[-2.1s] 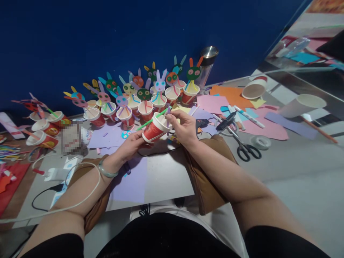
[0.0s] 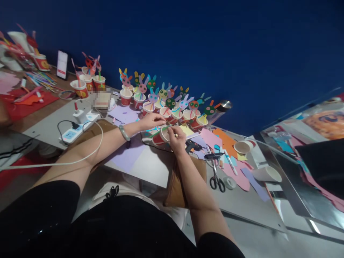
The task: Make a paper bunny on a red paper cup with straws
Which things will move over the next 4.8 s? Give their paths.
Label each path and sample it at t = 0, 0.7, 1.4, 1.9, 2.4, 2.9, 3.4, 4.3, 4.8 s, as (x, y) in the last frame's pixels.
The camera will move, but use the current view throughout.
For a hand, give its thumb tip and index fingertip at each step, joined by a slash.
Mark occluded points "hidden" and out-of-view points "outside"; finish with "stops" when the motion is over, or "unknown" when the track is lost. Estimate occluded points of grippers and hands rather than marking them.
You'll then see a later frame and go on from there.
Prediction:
green straw: (160, 132) (159, 136) (158, 140) (160, 141) (157, 138) (154, 137) (152, 128) (149, 132) (149, 133)
left hand: (165, 124)/(166, 124) (165, 129)/(167, 128) (167, 131)/(167, 128) (168, 130)/(165, 127) (165, 127)/(163, 124) (165, 127)/(166, 126) (164, 121)/(163, 119) stops
right hand: (168, 127)/(167, 130) (166, 130)/(167, 130) (166, 130)/(167, 131) (164, 130)/(165, 130) (158, 140)/(165, 124) (157, 139)/(163, 125) (158, 138)/(162, 127) (155, 135)/(159, 129) (154, 135)/(159, 126)

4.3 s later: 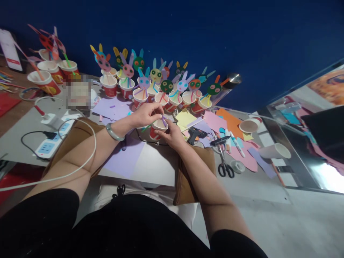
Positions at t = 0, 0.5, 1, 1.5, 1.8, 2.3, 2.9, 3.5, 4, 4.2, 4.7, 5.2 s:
red paper cup: (159, 128) (158, 128) (158, 127) (157, 128) (157, 128) (156, 128) (159, 128) (168, 116) (171, 116) (169, 116) (167, 120) (164, 123)
green straw: (145, 128) (145, 129) (145, 128) (145, 127) (145, 127) hidden hidden (172, 106) (175, 104) (173, 105) (161, 110) (165, 110)
purple straw: (163, 120) (162, 120) (163, 120) (163, 120) (164, 120) (165, 120) (166, 117) (183, 112) (185, 112) (184, 113) (180, 114) (176, 116)
left hand: (161, 117)/(162, 115) (159, 114)/(159, 113) (162, 118)/(161, 115) (162, 117)/(161, 113) (162, 116)/(162, 112) (162, 117)/(164, 113) (164, 114)/(163, 110) (162, 100)/(162, 102) (167, 108)/(158, 112) (166, 109)/(157, 113) (163, 111)/(160, 109) (164, 105)/(170, 108)
right hand: (153, 131)/(156, 122) (152, 131)/(156, 118) (154, 131)/(157, 119) (162, 123)/(166, 127) (164, 123)/(168, 129) (163, 122)/(169, 125) (168, 117)/(164, 117) (184, 110)/(177, 111) (187, 110)/(181, 111) (184, 111)/(178, 113) (182, 111)/(175, 113) (177, 116)/(171, 117)

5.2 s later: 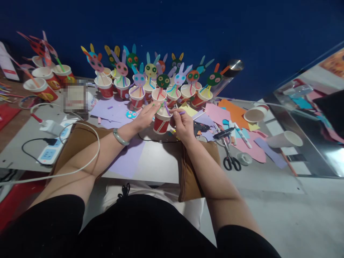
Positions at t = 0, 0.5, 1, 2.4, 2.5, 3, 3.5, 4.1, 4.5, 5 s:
red paper cup: (162, 120) (161, 123) (160, 126) (159, 127) (159, 127) (159, 129) stops
green straw: (162, 106) (160, 108) (162, 112) hidden hidden hidden hidden (146, 135) hidden hidden
purple straw: (174, 112) (173, 114) (171, 116) stops
left hand: (161, 101)/(168, 104) (164, 108)/(165, 112) (167, 114)/(168, 112) (165, 113)/(168, 111) (164, 112)/(167, 111) (163, 114)/(164, 115) stops
right hand: (176, 111)/(170, 113) (171, 112)/(168, 116) (166, 118)/(163, 119) (165, 117)/(165, 124) (166, 117)/(165, 124) (163, 118)/(164, 125) stops

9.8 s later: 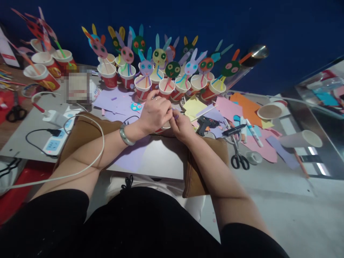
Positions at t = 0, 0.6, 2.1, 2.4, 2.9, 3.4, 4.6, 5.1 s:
red paper cup: (164, 128) (164, 128) (163, 125) (162, 124) (159, 127) (159, 132) (168, 117) (169, 115)
green straw: hidden hidden hidden hidden (166, 114) hidden (174, 103) (172, 105)
purple straw: (175, 116) (175, 117) (178, 114) (174, 111) (170, 116) (167, 119) (182, 103) (183, 103)
left hand: (171, 110)/(170, 113) (171, 109)/(169, 113) (176, 106)/(171, 109) (179, 103)/(170, 109) (172, 88)/(173, 111) (172, 92)/(172, 115) (170, 106)/(170, 102) (163, 112)/(163, 104)
right hand: (167, 115)/(167, 118) (167, 116)/(166, 118) (171, 116)/(167, 117) (168, 115)/(168, 117) (164, 121)/(169, 122) (162, 126)/(167, 126) (178, 107)/(178, 111) (179, 106)/(179, 109)

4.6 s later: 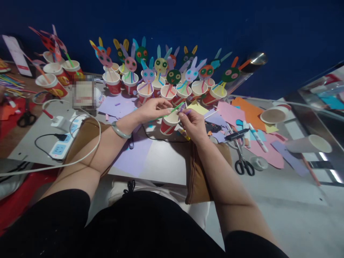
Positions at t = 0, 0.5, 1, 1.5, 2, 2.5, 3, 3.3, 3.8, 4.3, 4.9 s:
green straw: (175, 109) (173, 110) (171, 111) (167, 112) (167, 111) (169, 114) (172, 108) (172, 111) (169, 108) (156, 122) (158, 123)
purple straw: (183, 109) (184, 108) (179, 109) (175, 111) (176, 111) (175, 113) (175, 113) (176, 116) stops
left hand: (171, 112)/(171, 108) (165, 117)/(165, 109) (161, 118)/(163, 112) (162, 119)/(170, 110) (163, 119)/(171, 118) (162, 122)/(168, 118) (170, 112)/(171, 106) (175, 115)/(175, 113) (171, 113)/(169, 112) (174, 114)/(174, 112) (174, 116)/(174, 114)
right hand: (179, 112)/(179, 116) (180, 111)/(180, 115) (175, 114)/(176, 114) (176, 115)/(178, 115) (178, 113)/(178, 113) (175, 116)/(175, 116) (175, 116)/(174, 116) (172, 118)/(173, 120) (172, 121)/(174, 117) (171, 117)/(174, 118) (172, 121)/(176, 116)

